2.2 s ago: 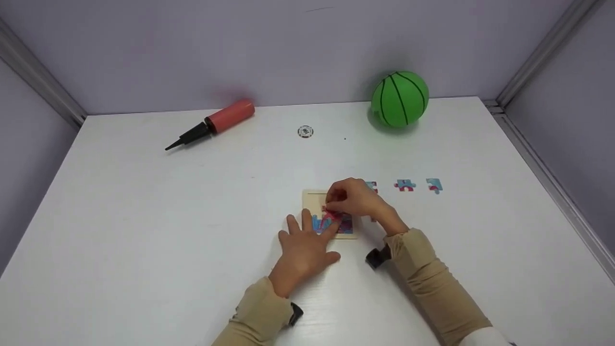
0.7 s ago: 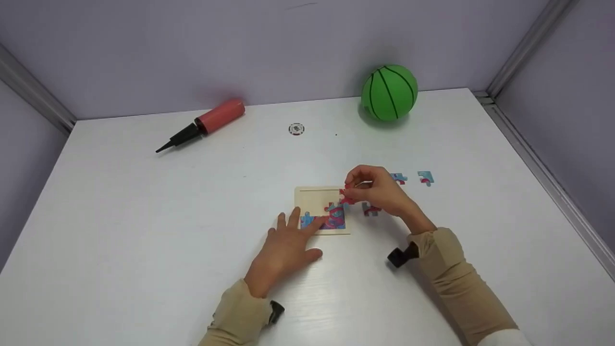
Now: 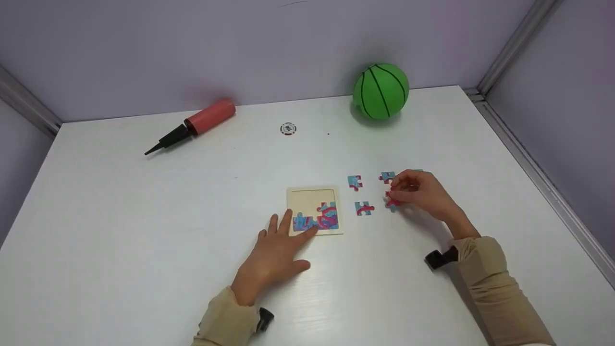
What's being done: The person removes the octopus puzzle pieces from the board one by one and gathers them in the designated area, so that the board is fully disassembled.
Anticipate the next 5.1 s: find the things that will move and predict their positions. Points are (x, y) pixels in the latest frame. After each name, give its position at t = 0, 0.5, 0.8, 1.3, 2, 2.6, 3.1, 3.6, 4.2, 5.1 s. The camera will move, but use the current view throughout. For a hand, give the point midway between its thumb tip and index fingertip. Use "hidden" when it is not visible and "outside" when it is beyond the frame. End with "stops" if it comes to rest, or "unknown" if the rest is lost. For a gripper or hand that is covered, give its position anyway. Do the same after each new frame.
right hand: (390, 190) (395, 192) (395, 193) (393, 195) (373, 185) (332, 188) (319, 195) (322, 201) (323, 203) (327, 195)

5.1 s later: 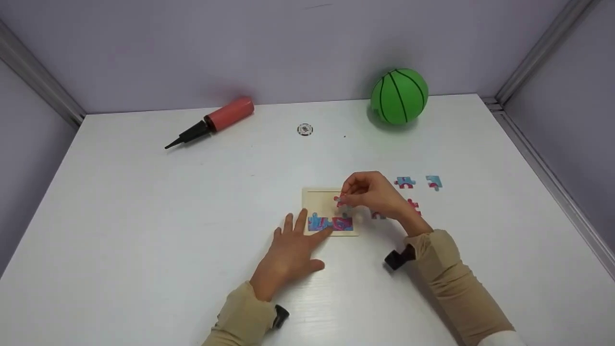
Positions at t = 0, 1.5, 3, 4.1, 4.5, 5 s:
blue and red puzzle edge piece: (344, 202) (433, 207) stops
right hand: (343, 196) (430, 200) (340, 195) (313, 213) stops

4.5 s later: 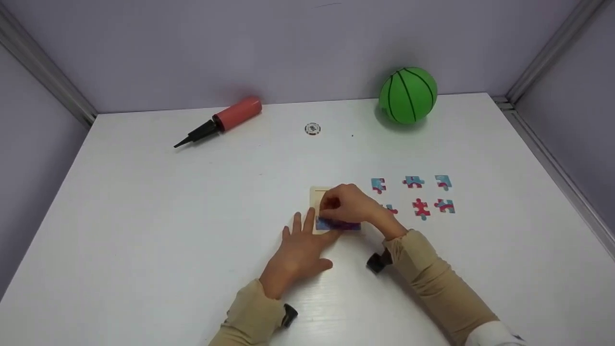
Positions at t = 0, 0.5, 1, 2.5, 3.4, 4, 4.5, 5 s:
blue puzzle corner piece: (322, 223) (322, 221) (325, 205) (393, 236) stops
right hand: (322, 212) (323, 212) (327, 196) (389, 225) (339, 206) (333, 215) (333, 216) (336, 209)

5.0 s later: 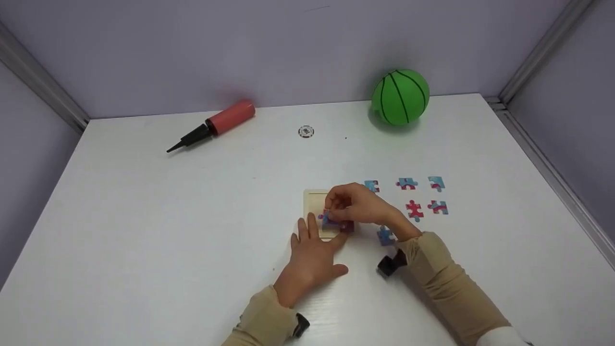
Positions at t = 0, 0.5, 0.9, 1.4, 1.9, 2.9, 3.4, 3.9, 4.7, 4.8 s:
blue and purple puzzle edge piece: (329, 220) (349, 221) (401, 228) (420, 234) (419, 235) hidden hidden hidden hidden hidden
pink and purple puzzle corner piece: (347, 226) (347, 226) (347, 226) (347, 226) (347, 226) (347, 226) (347, 226) (346, 226) (352, 218) (358, 215)
left hand: (348, 248) (349, 246) (348, 246) (348, 246) (347, 246) (334, 241) stops
right hand: (329, 212) (357, 213) (399, 220) (419, 228) (416, 223) (344, 210) (346, 213) (346, 215) (351, 208) (357, 207)

